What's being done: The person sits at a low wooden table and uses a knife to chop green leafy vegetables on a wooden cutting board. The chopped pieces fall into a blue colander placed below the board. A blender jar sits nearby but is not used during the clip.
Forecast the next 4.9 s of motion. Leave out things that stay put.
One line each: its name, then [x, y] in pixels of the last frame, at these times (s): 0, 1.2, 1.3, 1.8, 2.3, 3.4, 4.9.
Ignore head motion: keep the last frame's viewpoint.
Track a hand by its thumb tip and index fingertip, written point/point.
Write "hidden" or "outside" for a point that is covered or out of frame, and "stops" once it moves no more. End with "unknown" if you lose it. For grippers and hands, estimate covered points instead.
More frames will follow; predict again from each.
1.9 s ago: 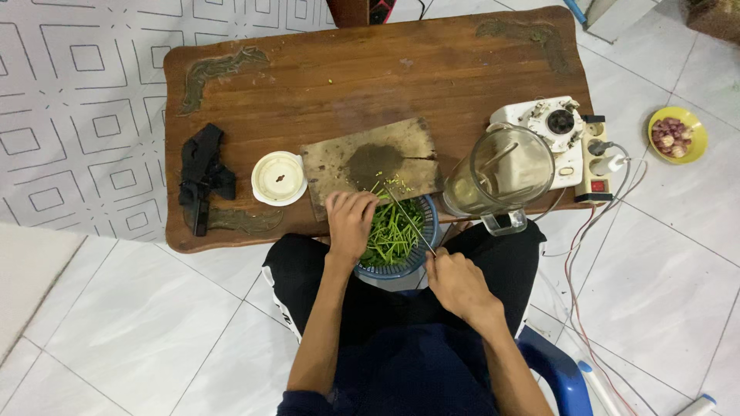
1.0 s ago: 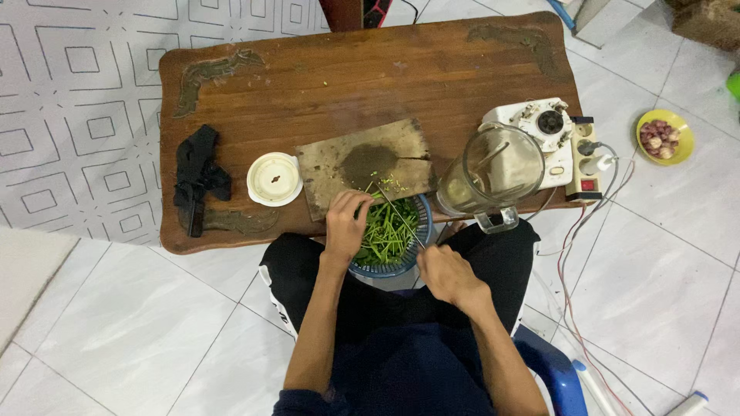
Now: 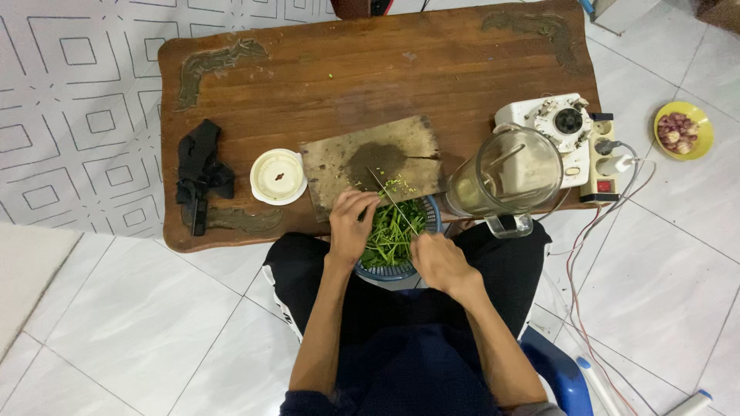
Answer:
kitchen knife: [398, 208] [403, 222] [402, 220] [405, 220] [400, 206] [399, 218] [413, 229]
small bunch of green stems: [379, 199] [377, 200] [377, 201] [377, 201] [376, 202] [375, 203] [380, 214]
left hand: [375, 202]/[375, 196] [372, 204]/[373, 198] [372, 204]/[374, 199] [373, 207]/[373, 201] [371, 209]/[373, 201] [370, 209]/[371, 203] [375, 227]/[378, 206]
right hand: [414, 249]/[421, 256] [419, 258]/[431, 266] [419, 255]/[428, 268] [423, 258]/[433, 267] [414, 235]/[426, 240] [414, 253]/[427, 260] [416, 281]/[427, 276]

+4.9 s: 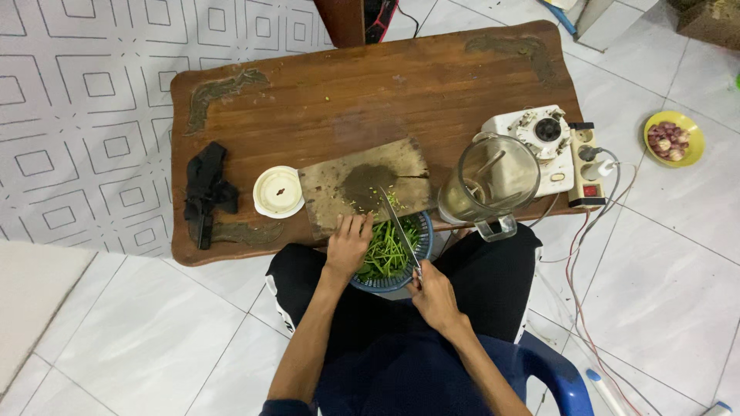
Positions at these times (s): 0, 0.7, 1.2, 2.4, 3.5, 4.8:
kitchen knife: [404, 235] [401, 242] [392, 238] [399, 238] [383, 218] [400, 244]
right hand: [408, 285]/[418, 279] [401, 297]/[419, 285] [406, 270]/[418, 275] [415, 268]/[428, 278] [399, 251]/[411, 256] [418, 276]/[432, 288]

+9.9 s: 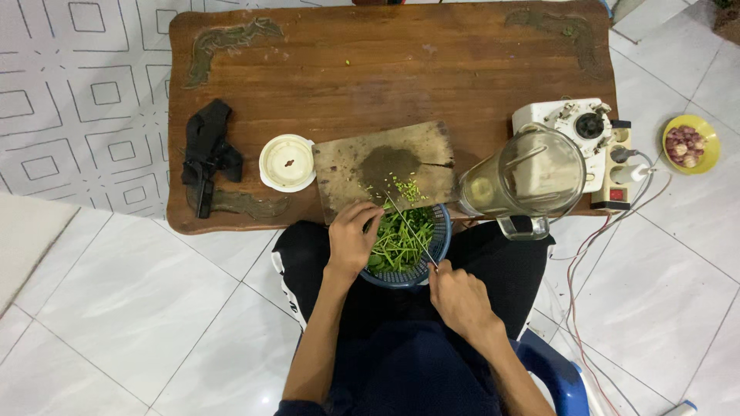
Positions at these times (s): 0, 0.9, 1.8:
kitchen knife: [415, 236] [417, 236] [397, 209]
right hand: [431, 270]/[444, 280] [432, 270]/[445, 283] [411, 244]/[422, 251]

